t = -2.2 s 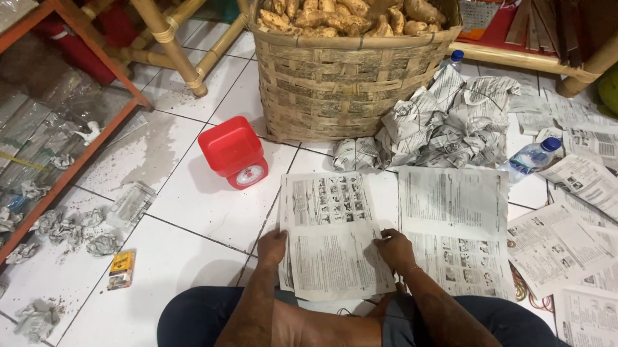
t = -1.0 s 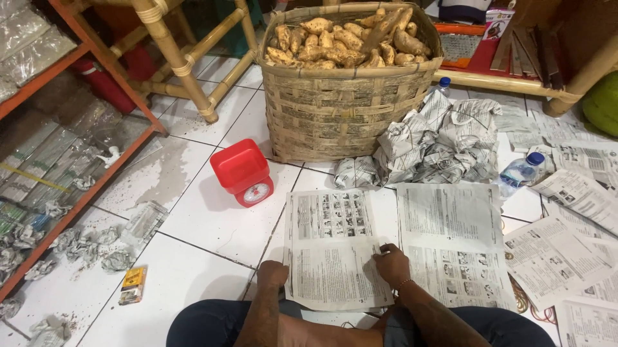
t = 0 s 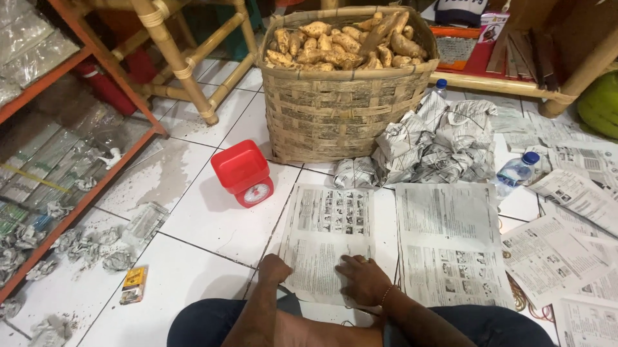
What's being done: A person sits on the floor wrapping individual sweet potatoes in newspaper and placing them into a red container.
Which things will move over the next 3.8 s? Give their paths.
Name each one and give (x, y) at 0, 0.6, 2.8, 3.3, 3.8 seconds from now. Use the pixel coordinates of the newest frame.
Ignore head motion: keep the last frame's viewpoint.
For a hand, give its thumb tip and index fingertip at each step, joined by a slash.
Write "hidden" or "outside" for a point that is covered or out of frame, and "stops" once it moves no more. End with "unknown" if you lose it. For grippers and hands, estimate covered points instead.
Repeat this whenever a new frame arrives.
printed newspaper sheet: (330, 243) (328, 244) (325, 264) stops
left hand: (288, 273)/(280, 271) (274, 277)/(267, 267) outside unknown
right hand: (343, 293)/(338, 267) (345, 291)/(338, 264) (322, 338)/(324, 327) outside/(320, 344) outside

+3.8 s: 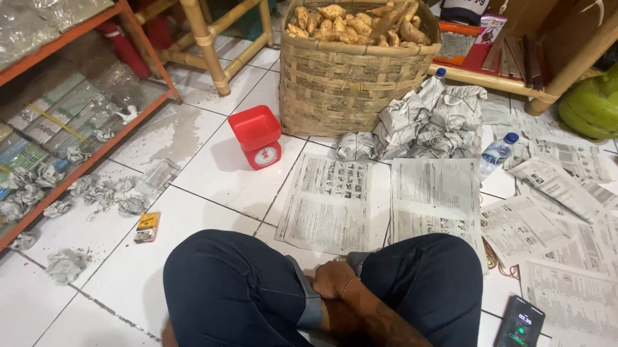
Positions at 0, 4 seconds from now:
right hand: (310, 279)/(329, 284) (330, 197)/(331, 178)

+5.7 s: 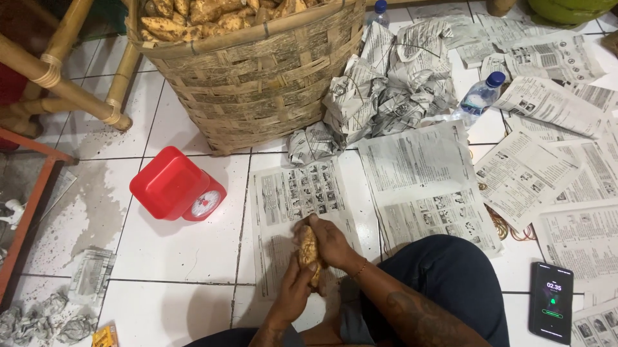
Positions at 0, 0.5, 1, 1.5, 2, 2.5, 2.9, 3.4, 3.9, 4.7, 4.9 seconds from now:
curved speckled sweet potato: (309, 253) (304, 258) (300, 257) (304, 264) (305, 274) (307, 257) (309, 256) (306, 250) (294, 252) (301, 263) (306, 250)
left hand: (311, 264)/(315, 250) (309, 271)/(317, 252) (308, 268)/(311, 253) (288, 255)/(312, 263) (295, 261)/(313, 276) (309, 265)/(317, 258) (300, 260)/(309, 263) (296, 258)/(307, 276) (279, 254)/(304, 248) (285, 256)/(309, 244) (311, 270)/(309, 258)
right hand: (312, 217)/(295, 230) (294, 245)/(295, 243) (294, 244)/(295, 240) (297, 238)/(298, 243) (303, 236)/(297, 254) (313, 224)/(303, 247) (313, 223)/(300, 243) (311, 230)/(301, 250) (291, 260)/(281, 239) (300, 228)/(293, 251) (300, 240)/(295, 236)

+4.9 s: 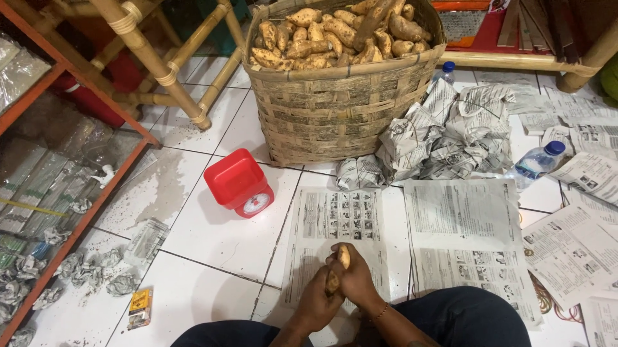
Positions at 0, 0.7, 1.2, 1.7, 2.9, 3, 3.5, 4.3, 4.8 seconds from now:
curved speckled sweet potato: (338, 270) (336, 281) (335, 289) (330, 288) (325, 269) (324, 272) (325, 272) (332, 272) (331, 283)
left hand: (340, 290)/(339, 279) (342, 300)/(346, 281) (335, 294)/(344, 272) (328, 271)/(343, 278) (310, 263)/(335, 275) (311, 263)/(336, 273) (313, 263)/(336, 275) (315, 268)/(335, 284) (323, 281)/(336, 271)
right hand: (335, 258)/(331, 254) (340, 249)/(336, 266) (343, 246)/(331, 266) (337, 251)/(329, 259) (319, 276)/(323, 246) (323, 266)/(322, 249) (323, 273)/(325, 253) (331, 263)/(330, 253) (335, 260)/(324, 245)

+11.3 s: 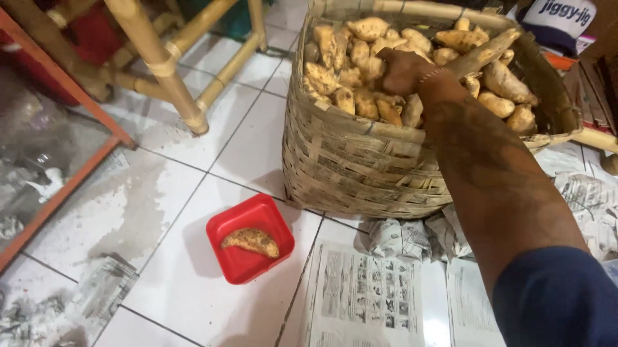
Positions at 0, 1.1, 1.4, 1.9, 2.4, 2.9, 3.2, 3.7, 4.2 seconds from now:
right hand: (382, 96)/(379, 57) outside outside outside outside outside outside outside outside

